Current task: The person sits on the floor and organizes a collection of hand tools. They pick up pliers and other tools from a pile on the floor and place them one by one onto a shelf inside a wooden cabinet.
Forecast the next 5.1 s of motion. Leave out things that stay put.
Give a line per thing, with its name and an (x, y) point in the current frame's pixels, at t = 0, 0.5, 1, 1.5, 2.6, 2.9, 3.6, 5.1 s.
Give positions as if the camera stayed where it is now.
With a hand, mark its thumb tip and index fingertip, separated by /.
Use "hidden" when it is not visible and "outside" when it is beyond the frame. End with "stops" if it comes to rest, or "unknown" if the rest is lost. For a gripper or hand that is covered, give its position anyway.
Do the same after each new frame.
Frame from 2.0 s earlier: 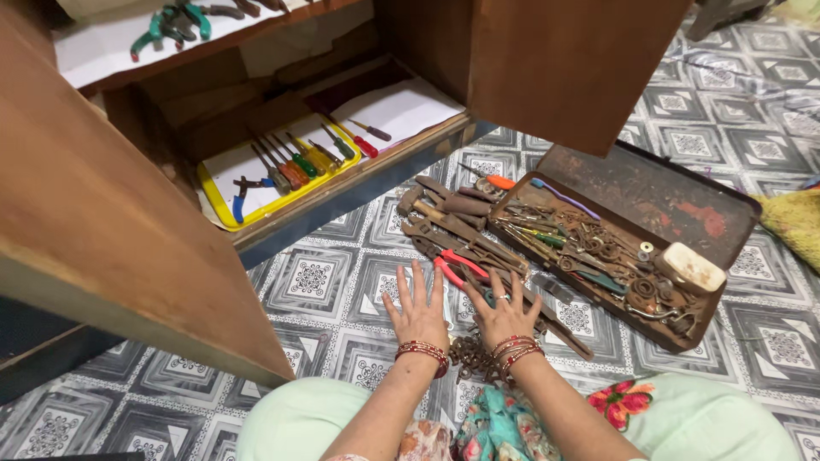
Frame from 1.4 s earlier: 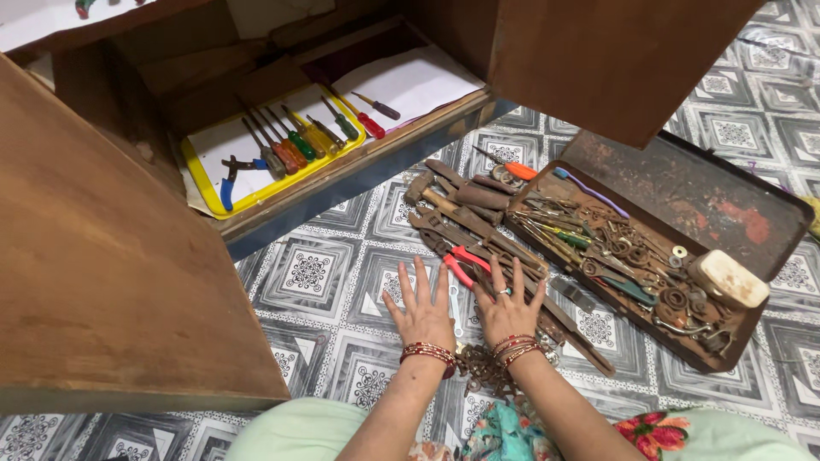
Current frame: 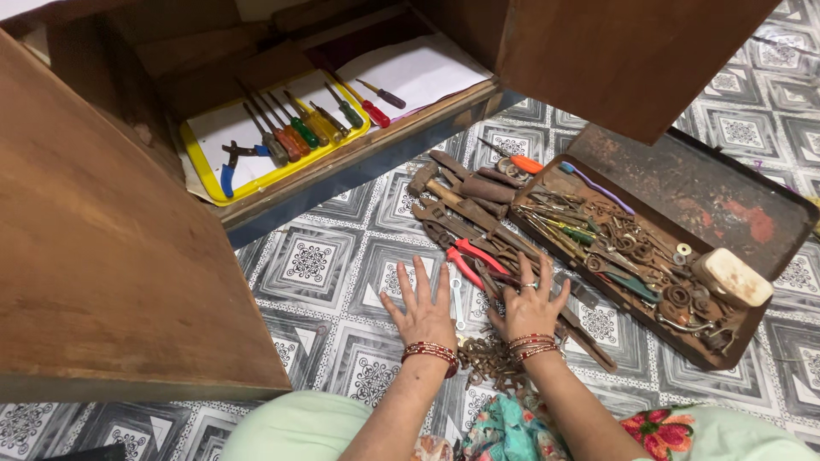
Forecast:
left hand: (427, 322)/(442, 264) (426, 310)/(436, 255) (423, 319)/(434, 261) (423, 320)/(435, 264) (424, 318)/(434, 265) (421, 325)/(432, 266) (424, 323)/(429, 270) (436, 273)/(451, 242)
right hand: (491, 316)/(509, 301) (473, 298)/(488, 287) (477, 299)/(492, 278) (478, 292)/(487, 277) (469, 280)/(484, 271) (481, 299)/(488, 286) (465, 295)/(471, 283) (470, 258)/(475, 255)

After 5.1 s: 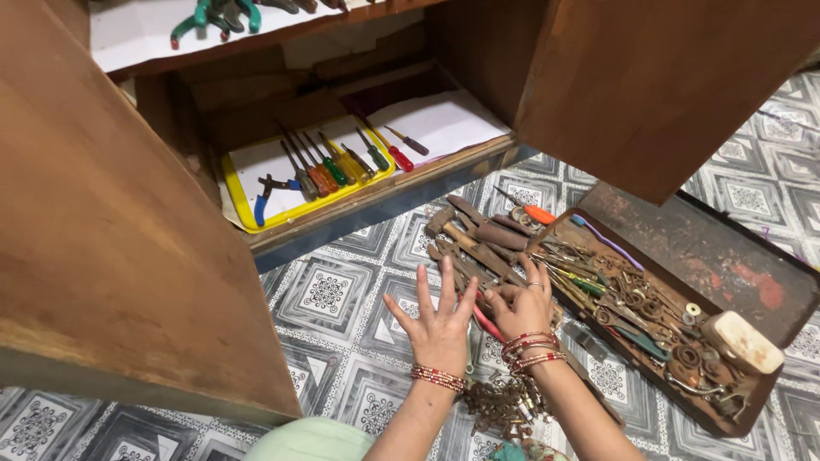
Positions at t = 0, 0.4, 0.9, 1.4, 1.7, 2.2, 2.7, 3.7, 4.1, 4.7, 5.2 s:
rusty two-legged metal tongs: hidden hidden (470, 244) (466, 201) (472, 127) outside outside outside stops
left hand: (457, 309)/(473, 280) (471, 284)/(476, 268) (481, 260)/(487, 253) (473, 228)/(486, 214) (479, 154)/(482, 149) (475, 72)/(463, 46) (462, 74)/(438, 36) (453, 138)/(431, 93) (455, 213)/(438, 169) (463, 273)/(447, 222) (468, 282)/(453, 228)
right hand: (489, 296)/(493, 294) (492, 281)/(496, 275) (510, 260)/(526, 233) (513, 223)/(519, 214) (514, 163)/(522, 160) (495, 26)/(504, 27) outside (468, 76)/(461, 44) (476, 165)/(472, 132) (507, 259)/(501, 231) (514, 290)/(510, 259)

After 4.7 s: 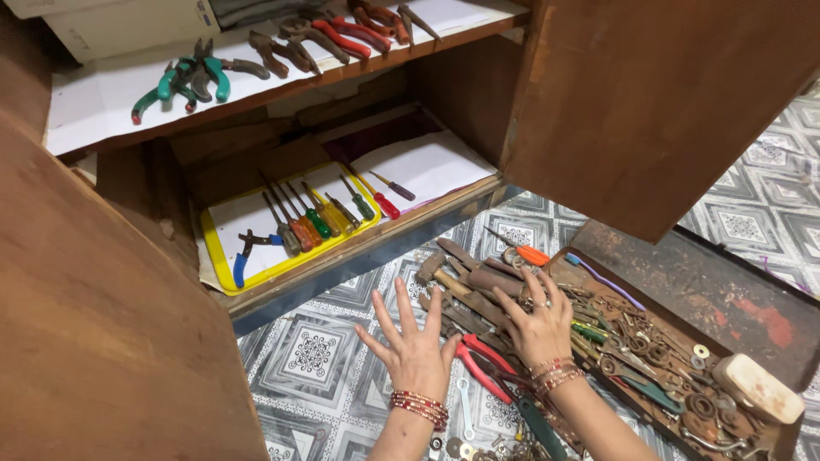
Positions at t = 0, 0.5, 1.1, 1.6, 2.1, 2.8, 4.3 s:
flat metal file: hidden hidden hidden hidden hidden (473, 332) (451, 322)
left hand: (459, 342)/(438, 287) (465, 351)/(445, 293) (467, 350)/(442, 293) (463, 352)/(437, 296) (480, 374)/(466, 320) (478, 379)/(473, 331) (443, 319)/(442, 325)
right hand: (505, 319)/(497, 290) (515, 349)/(509, 315) (515, 352)/(523, 336) (516, 345)/(521, 336) (514, 342)/(516, 337) (502, 350)/(506, 341) (492, 344)/(491, 333)

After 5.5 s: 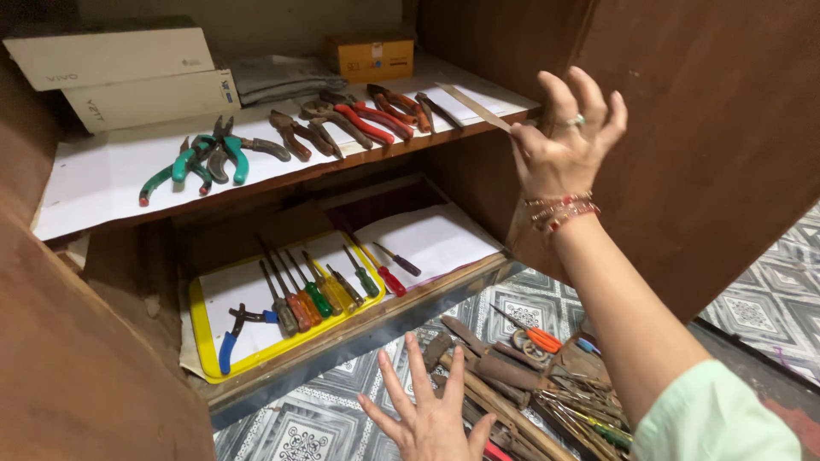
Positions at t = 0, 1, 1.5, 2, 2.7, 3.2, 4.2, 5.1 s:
flat metal file: (474, 108) (454, 114) stops
left hand: (494, 425)/(460, 350) (490, 408)/(452, 320) (494, 416)/(457, 324) (480, 419)/(458, 336) (500, 456)/(480, 393) outside/(507, 452) outside/(480, 415) outside/(464, 409)
right hand: (517, 133)/(525, 138) (488, 169)/(484, 141) (465, 203)/(465, 149) (466, 307)/(472, 248) (498, 459)/(493, 396) outside outside/(546, 425) outside

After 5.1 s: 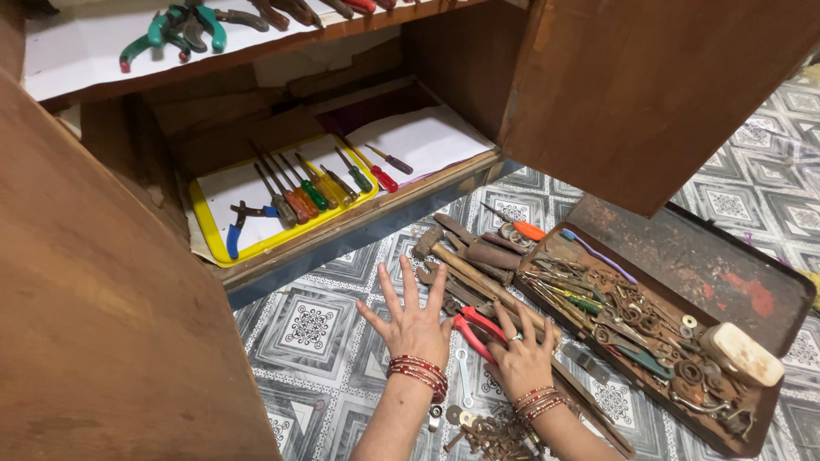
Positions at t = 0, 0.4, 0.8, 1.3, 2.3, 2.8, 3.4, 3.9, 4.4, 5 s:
bright red-handled cutting pliers: (470, 324) (464, 332) (462, 330) (462, 325) (444, 342) (433, 317) (342, 151) (173, 65) (105, 63) (106, 64)
left hand: (450, 324)/(444, 266) (448, 323)/(442, 264) (446, 323)/(439, 260) (446, 321)/(438, 259) (429, 333)/(417, 274) (379, 314)/(354, 254) (319, 252)/(258, 179) (245, 226)/(220, 171) (233, 215)/(212, 182) (228, 237)/(183, 166)
right hand: (490, 364)/(492, 349) (480, 378)/(485, 359) (479, 377)/(484, 364) (479, 350)/(484, 340) (458, 394)/(464, 382) (459, 345)/(470, 340) (373, 195)/(384, 191) (195, 95)/(210, 91) (123, 115)/(139, 99) (219, 149)/(136, 97)

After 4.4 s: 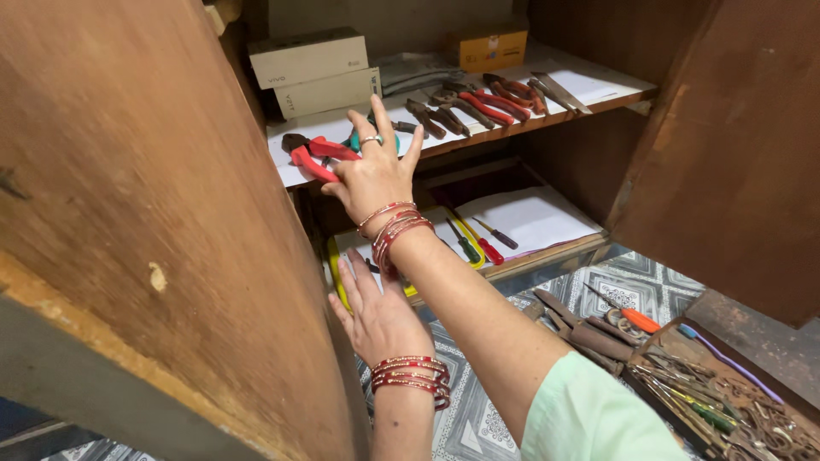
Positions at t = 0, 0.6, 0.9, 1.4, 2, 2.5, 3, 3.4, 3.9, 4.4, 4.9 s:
bright red-handled cutting pliers: (314, 152) (315, 153) (312, 154) (301, 148) (296, 150) stops
left hand: (394, 281)/(381, 251) (389, 299)/(368, 238) (392, 305)/(367, 237) (391, 301)/(368, 241) (393, 304)/(371, 244) (393, 302)/(368, 244) (401, 315)/(384, 250) (449, 361)/(446, 296) outside/(552, 393) outside/(576, 433) outside/(578, 435)
right hand: (328, 194)/(341, 183) (384, 221)/(342, 183) (373, 219)/(329, 185) (399, 200)/(340, 158) (388, 207)/(343, 166) (381, 200)/(323, 174) (450, 225)/(390, 192) (524, 293)/(464, 259) (607, 443)/(581, 393) outside/(630, 446) outside/(617, 442)

